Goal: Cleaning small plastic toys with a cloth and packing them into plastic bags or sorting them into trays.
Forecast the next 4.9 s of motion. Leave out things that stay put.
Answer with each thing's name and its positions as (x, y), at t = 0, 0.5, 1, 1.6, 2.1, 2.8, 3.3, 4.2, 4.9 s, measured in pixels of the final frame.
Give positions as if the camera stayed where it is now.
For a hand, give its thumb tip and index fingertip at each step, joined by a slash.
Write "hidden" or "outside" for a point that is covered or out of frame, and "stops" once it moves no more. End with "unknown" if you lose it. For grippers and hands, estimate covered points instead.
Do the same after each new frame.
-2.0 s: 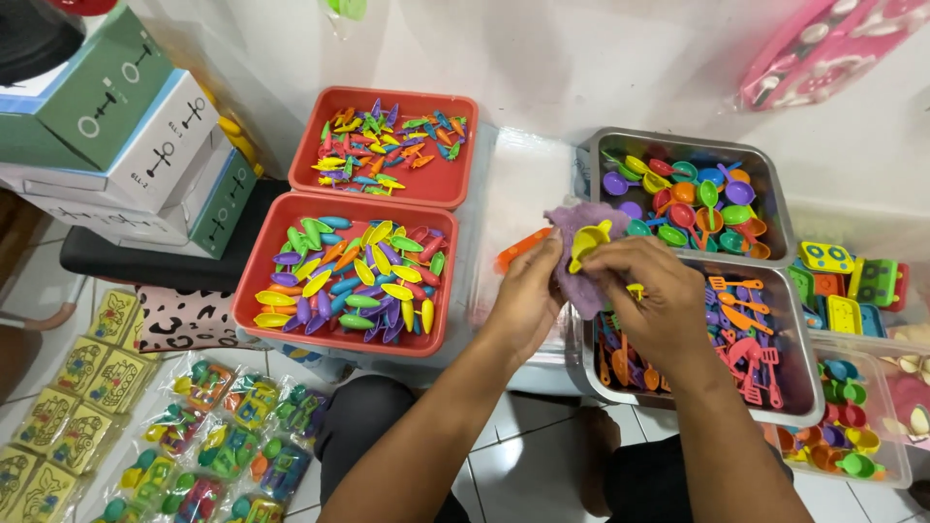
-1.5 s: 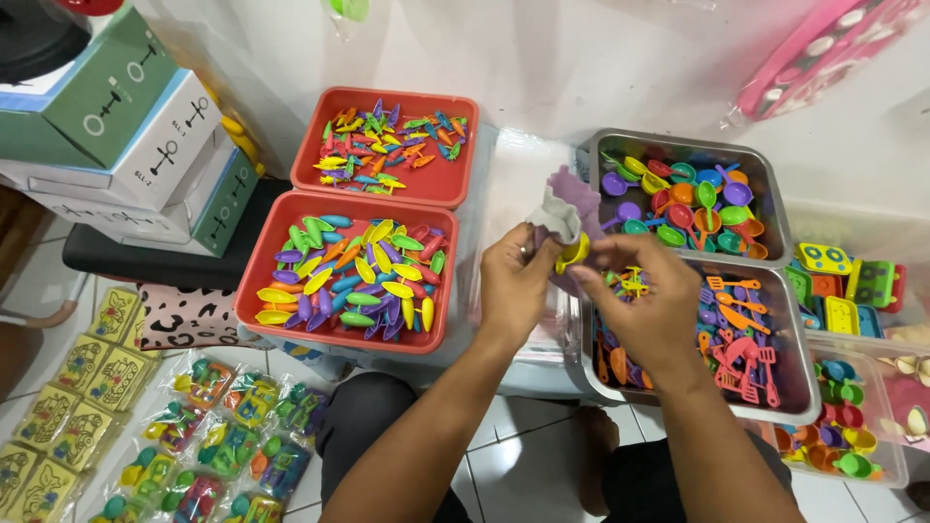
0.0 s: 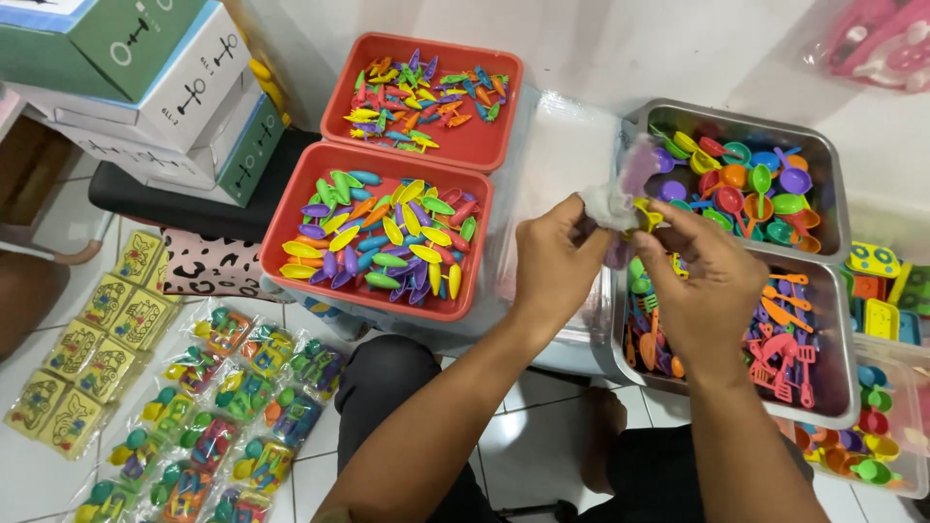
purple cleaning cloth: (622, 200) (598, 185) (641, 202) (534, 145) (535, 161) (583, 228) (627, 252) (638, 246) (567, 164)
yellow toy pot: (645, 216) (622, 212) (657, 222) (588, 229) (599, 229) (600, 195) (601, 167) stops
orange toy stove: (562, 227) (562, 227) (562, 227) (562, 227) (577, 236) (601, 199) (624, 164) stops
left hand: (618, 233)/(617, 229) (605, 225)/(604, 217) (622, 231)/(625, 212) (516, 165)/(511, 150) (541, 157)/(519, 149) (593, 235)/(596, 165) (630, 214)/(618, 224) (657, 230)/(628, 219) (582, 143)/(565, 135)
right hand: (645, 236)/(656, 207) (617, 229)/(635, 195) (665, 225)/(668, 204) (597, 213)/(591, 211) (585, 265)/(586, 200) (633, 280)/(627, 153) (636, 257)/(647, 230) (678, 202)/(674, 223) (845, 168)/(840, 144)

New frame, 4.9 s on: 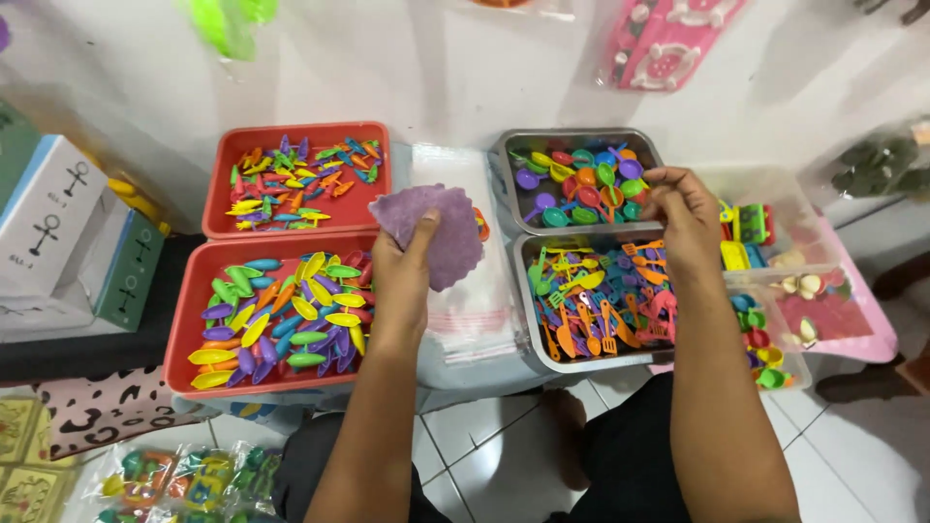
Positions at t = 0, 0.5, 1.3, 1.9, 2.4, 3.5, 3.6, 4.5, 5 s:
purple cleaning cloth: (433, 231) (425, 227) (486, 224) (499, 254) (538, 283) (510, 253) (513, 263) (500, 250) (517, 253)
green toy frying pan: (606, 176) (606, 176) (515, 225) (510, 243) hidden (528, 261) (531, 281) (524, 248) (551, 256)
left hand: (437, 213)/(428, 207) (423, 207)/(424, 202) (481, 232)/(488, 253) (494, 253)/(501, 253) (517, 280)/(521, 288) (495, 263)/(502, 267) (495, 266)/(503, 264) (496, 251)/(500, 257) (518, 257)/(509, 289)
right hand: (656, 188)/(647, 171) (628, 179)/(628, 183) (526, 242)/(542, 223) (527, 274)/(519, 270) (558, 301)/(552, 305) (545, 288)/(528, 290) (550, 291)/(534, 293) (534, 277)/(520, 271) (532, 272)/(533, 248)

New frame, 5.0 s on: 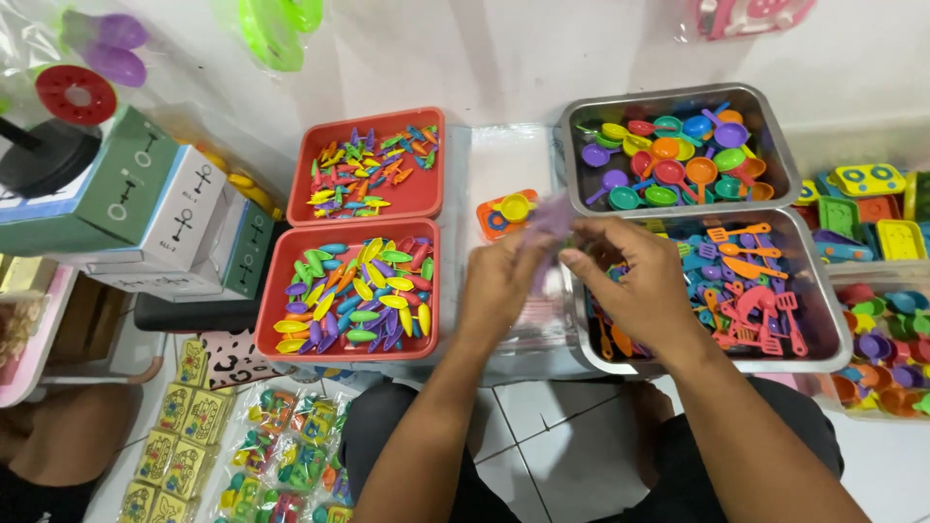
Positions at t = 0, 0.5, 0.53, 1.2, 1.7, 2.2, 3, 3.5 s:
purple cleaning cloth: (549, 232) (495, 221) (481, 219) (438, 204) (437, 196) (461, 209) (536, 247) (515, 251)
green toy frying pan: (573, 240) (586, 248) (577, 253) (512, 227) (512, 227) (512, 227) hidden hidden
blue toy spatula: hidden hidden hidden hidden hidden (690, 198) (587, 227) (546, 224)
left hand: (549, 237)/(542, 270) (504, 231)/(513, 232) (494, 222)/(508, 224) (455, 207)/(447, 199) (457, 197)/(445, 187) (464, 202)/(470, 200) (571, 263)/(558, 243) (516, 225)/(520, 254)
right hand: (568, 251)/(569, 226) (606, 230)/(596, 211) (595, 239)/(586, 222) (627, 244)/(624, 229) (663, 274)/(668, 264) (728, 192)/(729, 182) (579, 251)/(589, 207) (572, 254)/(570, 238)

